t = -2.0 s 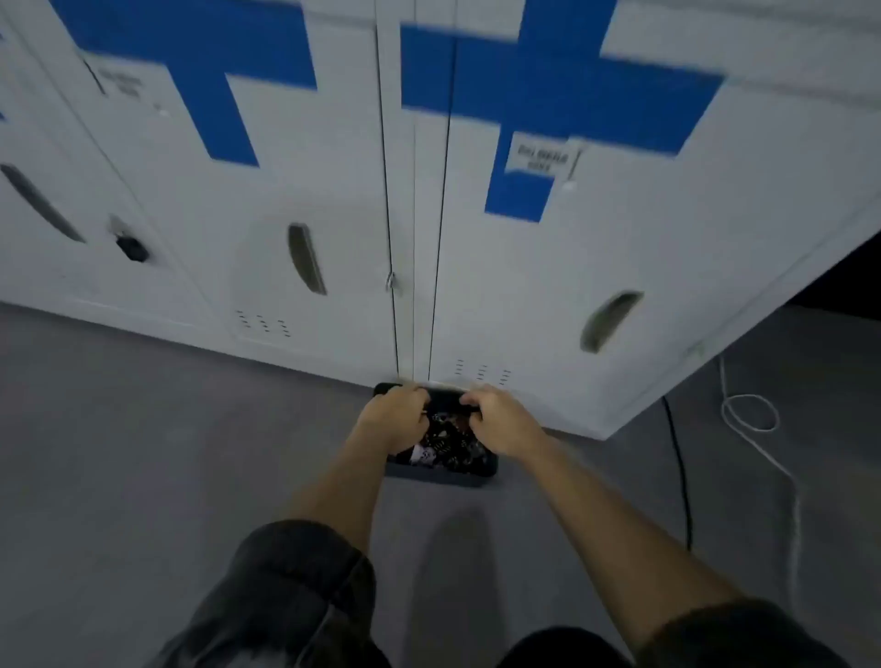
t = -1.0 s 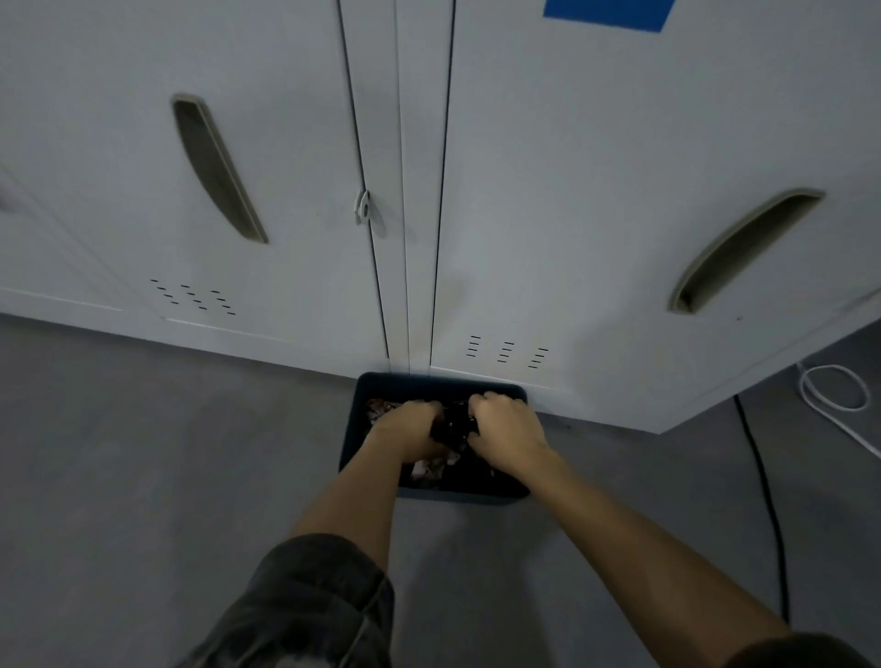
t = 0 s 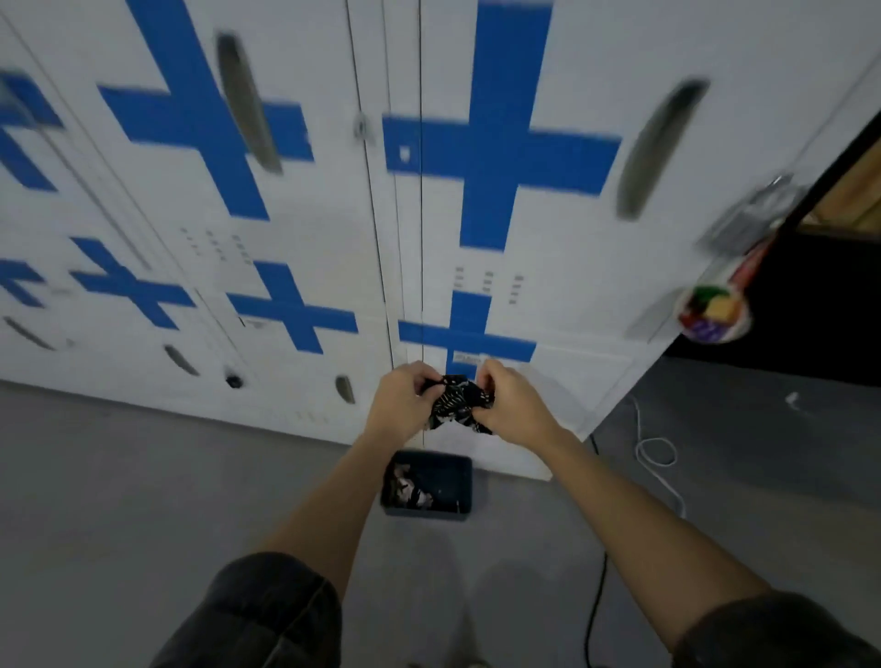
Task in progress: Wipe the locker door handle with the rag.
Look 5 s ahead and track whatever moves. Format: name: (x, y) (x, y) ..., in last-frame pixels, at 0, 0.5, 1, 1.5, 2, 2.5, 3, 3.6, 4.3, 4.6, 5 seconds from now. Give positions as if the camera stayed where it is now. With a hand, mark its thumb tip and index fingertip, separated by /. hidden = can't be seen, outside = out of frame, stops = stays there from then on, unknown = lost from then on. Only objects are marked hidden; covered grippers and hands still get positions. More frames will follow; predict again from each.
right hand: (475, 412)/(482, 392) outside unknown

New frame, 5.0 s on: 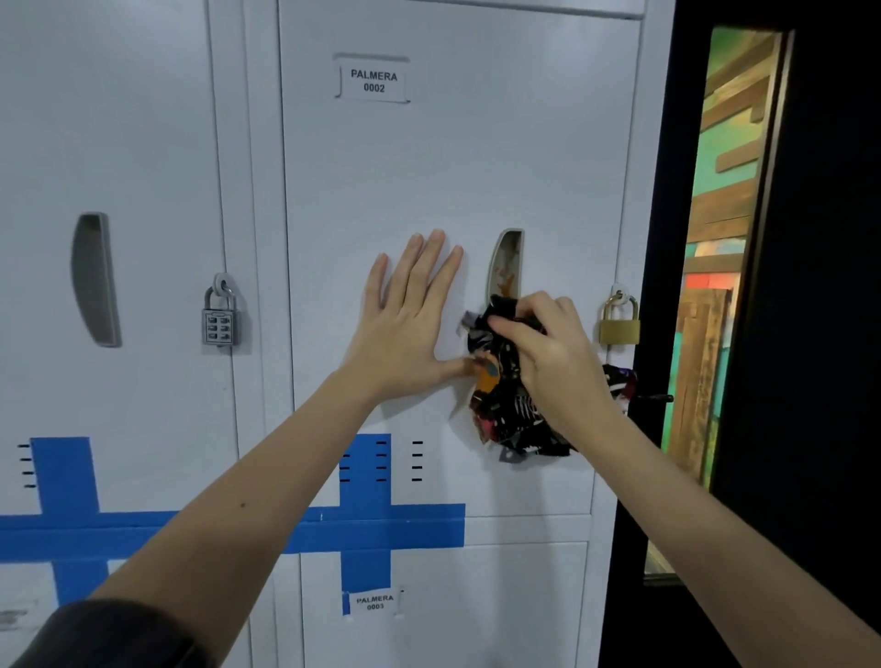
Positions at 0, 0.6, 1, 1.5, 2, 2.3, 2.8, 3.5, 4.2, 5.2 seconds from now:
black floral patterned rag: (513, 386) (510, 350) (523, 384) (534, 408) (520, 430) (496, 366) (507, 398) (508, 374) (522, 371) (514, 322)
left hand: (494, 354)/(451, 242) (490, 358)/(448, 247) (496, 377)/(452, 245) (497, 383)/(453, 244) (492, 378)/(451, 248) (479, 350)/(445, 248) (485, 366)/(448, 247) (481, 356)/(446, 248) (493, 374)/(450, 248) (489, 381)/(450, 245)
right hand: (525, 334)/(499, 315) (517, 294)/(498, 277) (530, 341)/(505, 320) (551, 365)/(522, 336) (534, 383)/(512, 358) (519, 320)/(494, 291) (524, 355)/(498, 327) (529, 337)/(502, 310) (539, 336)/(514, 308) (524, 277)/(502, 252)

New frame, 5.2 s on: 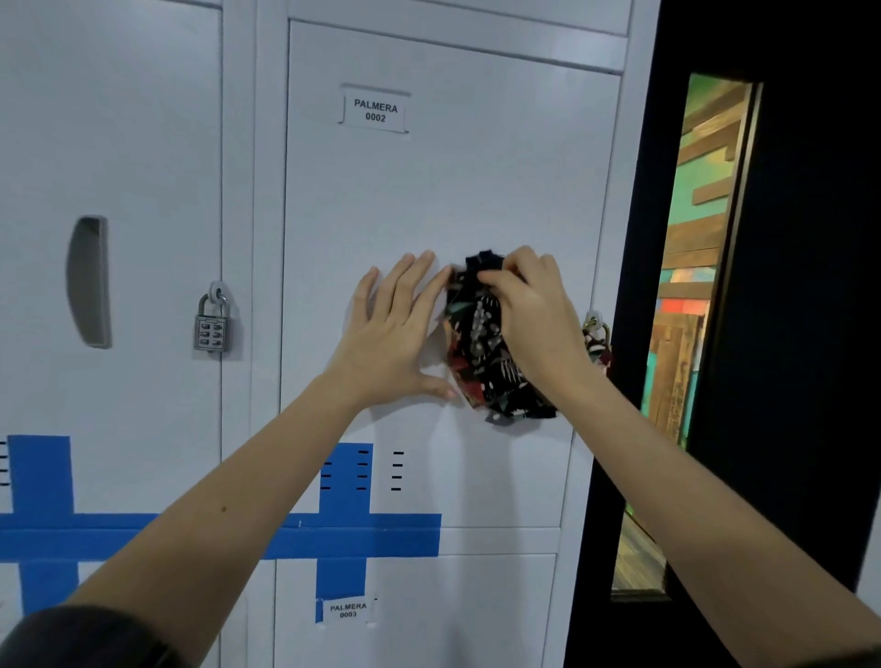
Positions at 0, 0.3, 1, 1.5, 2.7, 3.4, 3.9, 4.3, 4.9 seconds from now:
black floral patterned rag: (496, 342) (495, 332) (499, 418) (479, 405) (514, 426) (524, 375) (491, 324) (521, 365) (503, 325)
left hand: (470, 397)/(440, 266) (464, 393)/(448, 249) (467, 392)/(447, 246) (464, 358)/(444, 253) (461, 387)/(447, 248) stops
right hand: (507, 300)/(487, 276) (511, 289)/(492, 263) (518, 373)/(500, 348) (501, 363)/(475, 332) (538, 382)/(511, 355) (542, 318)/(523, 296) (503, 289)/(522, 251) (539, 332)/(518, 296) (524, 295)/(503, 259)

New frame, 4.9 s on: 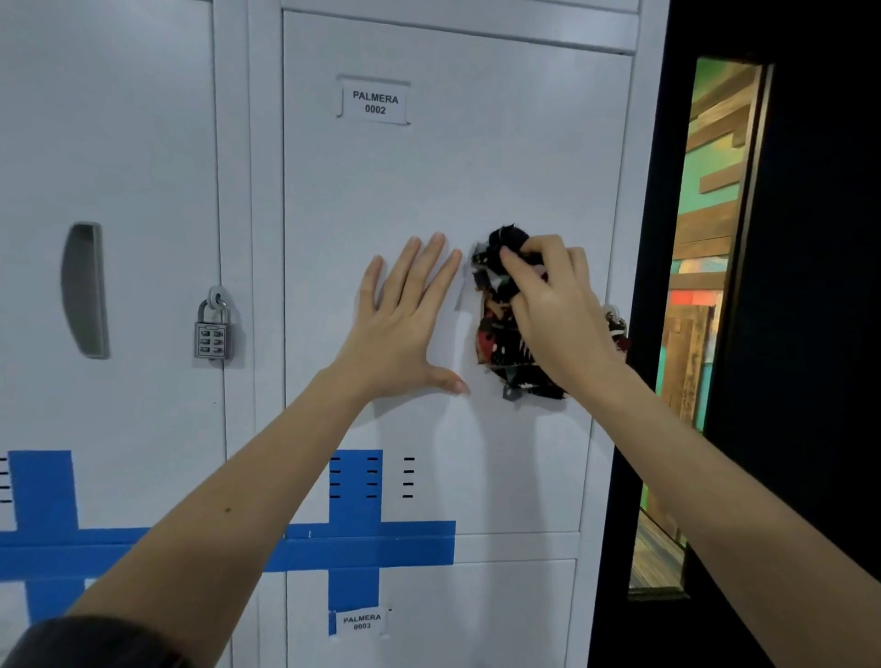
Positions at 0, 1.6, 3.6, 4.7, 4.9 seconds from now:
black floral patterned rag: (515, 322) (497, 344) (506, 386) (514, 422) (541, 387)
right hand: (535, 290)/(512, 254) (510, 296)/(505, 280) (537, 358)/(519, 354) (522, 342)/(530, 370) (569, 317)/(564, 339)

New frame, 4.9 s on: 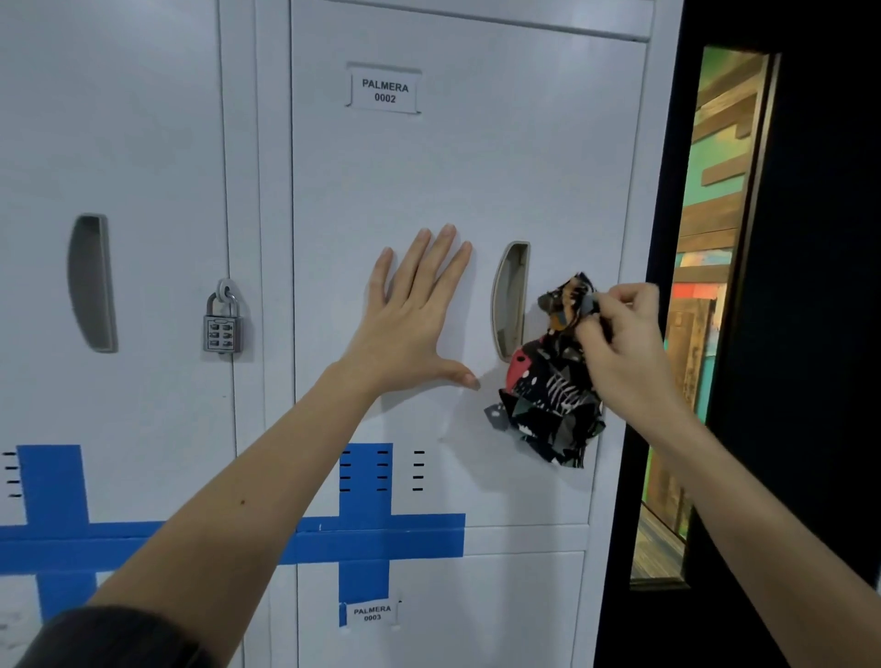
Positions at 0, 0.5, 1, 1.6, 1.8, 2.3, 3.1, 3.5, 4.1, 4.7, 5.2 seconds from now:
black floral patterned rag: (553, 380) (530, 352) (530, 357) (516, 324) (510, 333) (517, 401) (515, 362) (515, 390) (570, 398) (515, 385) (513, 396)
left hand: (487, 381)/(463, 232) (487, 383)/(463, 235) (488, 381)/(464, 234) (486, 382)/(465, 237) (486, 382)/(463, 240) (488, 381)/(464, 234) (485, 380)/(463, 237) (486, 377)/(465, 238) (483, 420)/(461, 266) (492, 417)/(462, 272) (494, 417)/(459, 276)
right hand: (582, 310)/(576, 331) (528, 309)/(524, 288) (544, 340)/(548, 324) (540, 304)/(533, 313) (527, 317)/(536, 324) (517, 365)/(515, 357) (516, 338)/(527, 346) (534, 371)/(536, 369) (584, 370)/(569, 352) (539, 365)/(543, 367) (547, 369)/(539, 378)

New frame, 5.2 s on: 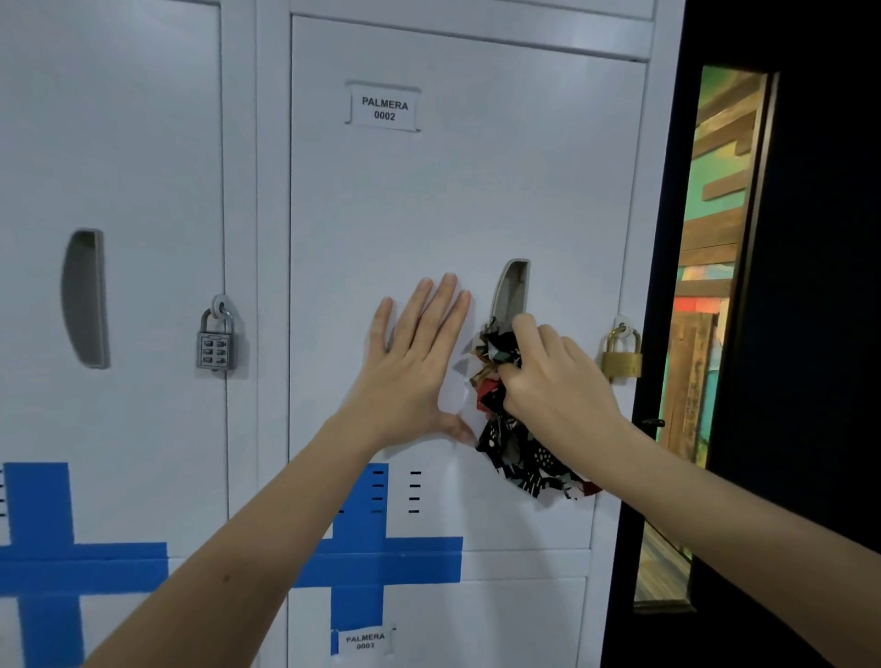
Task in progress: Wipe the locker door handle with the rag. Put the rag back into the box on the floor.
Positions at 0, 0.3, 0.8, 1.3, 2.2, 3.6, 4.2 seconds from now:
black floral patterned rag: (512, 416) (524, 425) (533, 468) (532, 468) outside outside outside
left hand: (492, 438)/(458, 293) (482, 440)/(460, 293) (479, 439)/(464, 297) (460, 410)/(458, 318) outside outside outside
right hand: (547, 389)/(538, 398) (526, 386)/(528, 386) (544, 430)/(532, 406) (523, 424)/(520, 398) outside outside outside

